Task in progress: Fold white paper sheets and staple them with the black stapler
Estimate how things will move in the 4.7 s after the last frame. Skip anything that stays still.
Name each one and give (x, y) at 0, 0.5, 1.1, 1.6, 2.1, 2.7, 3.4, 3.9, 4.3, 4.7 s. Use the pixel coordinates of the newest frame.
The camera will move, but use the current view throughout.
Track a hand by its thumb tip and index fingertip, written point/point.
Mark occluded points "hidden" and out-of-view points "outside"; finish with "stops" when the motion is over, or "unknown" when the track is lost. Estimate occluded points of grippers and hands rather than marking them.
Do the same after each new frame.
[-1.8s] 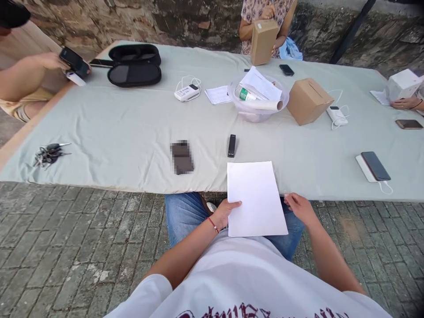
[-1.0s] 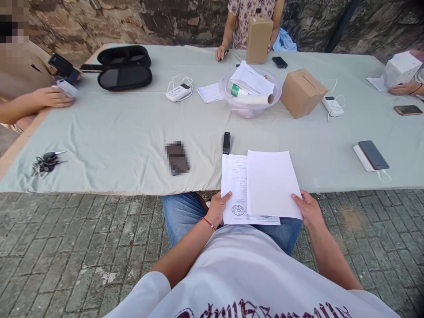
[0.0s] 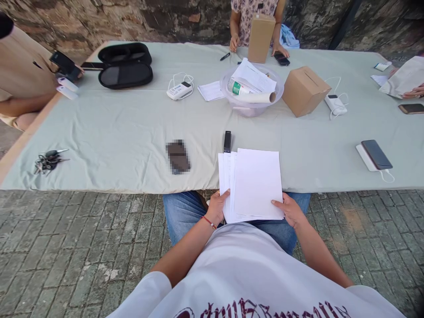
stack of white paper sheets: (252, 185) (250, 187) (254, 186) (253, 186) (254, 187) (253, 189) (253, 189) (255, 189) (256, 178) (258, 173)
left hand: (232, 189)/(231, 189) (234, 193)/(238, 191) (234, 193)/(236, 192) (234, 194)/(236, 192) (233, 194)/(236, 192) (234, 193)/(236, 192) (239, 196)/(242, 195) (240, 181)/(241, 178) (240, 150)/(239, 150) (239, 148)/(239, 148)
right hand: (273, 200)/(273, 193) (272, 197)/(271, 192) (291, 189)/(293, 190) (294, 188)/(292, 191) (286, 191)/(282, 187) (283, 195)/(277, 191) (272, 167)/(274, 153) (245, 163)/(246, 162) (244, 149)/(246, 148) (245, 145)/(246, 144)

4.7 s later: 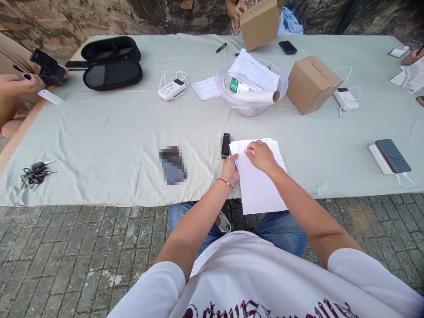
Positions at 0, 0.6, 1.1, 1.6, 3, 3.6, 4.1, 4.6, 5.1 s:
stack of white paper sheets: (261, 180) (269, 185) (263, 193) (263, 195) (264, 196) (264, 192) (275, 188) (281, 191) (274, 190)
left hand: (239, 154)/(239, 152) (241, 156)/(240, 155) (240, 161)/(238, 159) (244, 162)/(241, 159) (243, 163)/(241, 161) (241, 164)/(239, 161) (245, 162)/(242, 157) (246, 161)/(243, 157) (238, 161)/(237, 156)
right hand: (246, 150)/(247, 149) (244, 163)/(245, 156) (244, 164)/(245, 160) (242, 167)/(247, 162) (245, 165)/(245, 162) (299, 204)/(301, 209) (281, 202)/(285, 202) (300, 201)/(299, 202) (297, 200)/(297, 198)

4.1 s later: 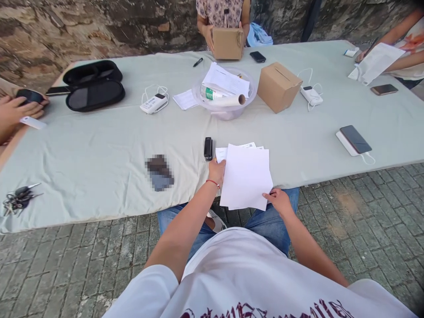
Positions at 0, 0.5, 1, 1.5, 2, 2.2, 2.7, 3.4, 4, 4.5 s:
stack of white paper sheets: (246, 177) (248, 177) (244, 177) (247, 173) (239, 166) stops
white printed paper sheets: hidden hidden (256, 176) (331, 143) (246, 193) (242, 190) (242, 197) (249, 196) (244, 189) (240, 183)
left hand: (228, 161)/(225, 157) (228, 160)/(226, 157) (222, 161)/(220, 157) (222, 162)/(213, 156) (223, 171)/(224, 168) (226, 176)/(222, 171) (223, 176)/(218, 170) (239, 167)/(238, 166) (226, 176)/(226, 175) (225, 185)/(227, 181)
right hand: (265, 194)/(270, 194) (281, 190)/(281, 192) (278, 189)/(279, 188) (338, 181)/(342, 177) (238, 221)/(238, 225) (245, 209)/(242, 205) (254, 164)/(253, 164) (246, 165)/(243, 163) (230, 173)/(228, 174) (228, 179)/(227, 180)

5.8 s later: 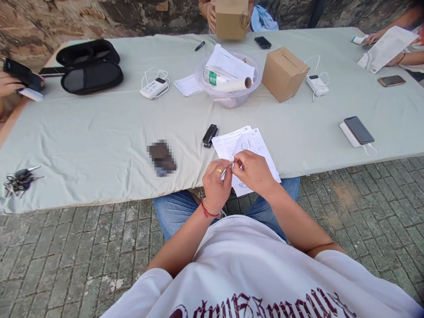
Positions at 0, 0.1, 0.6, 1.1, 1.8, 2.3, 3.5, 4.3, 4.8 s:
white printed paper sheets: (244, 168) (244, 168) (243, 168) (243, 167) (240, 169) (239, 171) (237, 172) (241, 158) (243, 167)
left hand: (229, 167)/(233, 163) (229, 167)/(233, 164) (228, 164)/(230, 162) (228, 163)/(229, 162) (227, 163)/(227, 157) (230, 162)/(230, 161) (229, 162)/(230, 161) (219, 151)/(219, 151) (209, 145)/(207, 149)
right hand: (237, 164)/(234, 166) (237, 163)/(234, 165) (234, 162)/(230, 162) (234, 161)/(231, 164) (232, 163)/(228, 165) (236, 161)/(231, 162) (236, 161)/(232, 163) (272, 150)/(272, 139) (272, 163)/(274, 166)

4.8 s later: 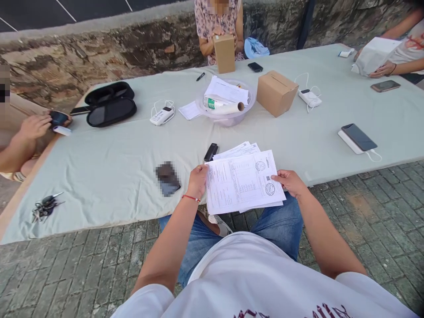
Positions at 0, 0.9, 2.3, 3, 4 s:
white printed paper sheets: (243, 182) (245, 196) (235, 197) (222, 197) (226, 171)
white sheet with printed text: hidden (251, 186) (265, 140) (256, 161) (253, 167)
left hand: (209, 164)/(207, 167) (224, 199)/(225, 204) (220, 197)/(221, 195) (207, 200)/(207, 208) (212, 207)/(213, 206)
right hand: (271, 177)/(274, 179) (276, 191)/(284, 206) (300, 137)/(304, 128) (248, 155)/(245, 146) (226, 130)/(231, 135)

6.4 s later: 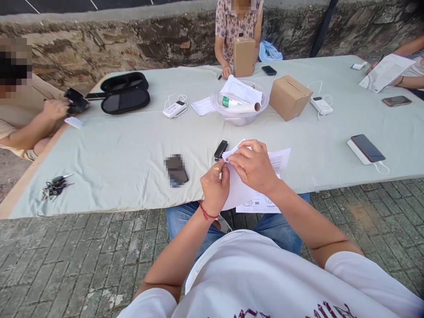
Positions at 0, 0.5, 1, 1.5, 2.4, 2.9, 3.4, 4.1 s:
white printed paper sheets: (237, 180) (237, 178) (245, 179) (240, 184) (235, 186) (234, 190) (237, 186) (257, 188)
left hand: (224, 166)/(227, 160) (222, 165)/(225, 158) (225, 166)/(228, 159) (228, 167)/(228, 162) (231, 171)/(233, 169) (227, 170)/(229, 163) (233, 175)/(238, 174) (236, 183)/(244, 185)
right hand: (233, 161)/(228, 162) (231, 167)/(226, 167) (241, 155)/(232, 150) (228, 173)/(226, 153) (242, 173)/(233, 166) (235, 174)/(231, 170) (273, 179)/(268, 177) (269, 177)/(269, 178)

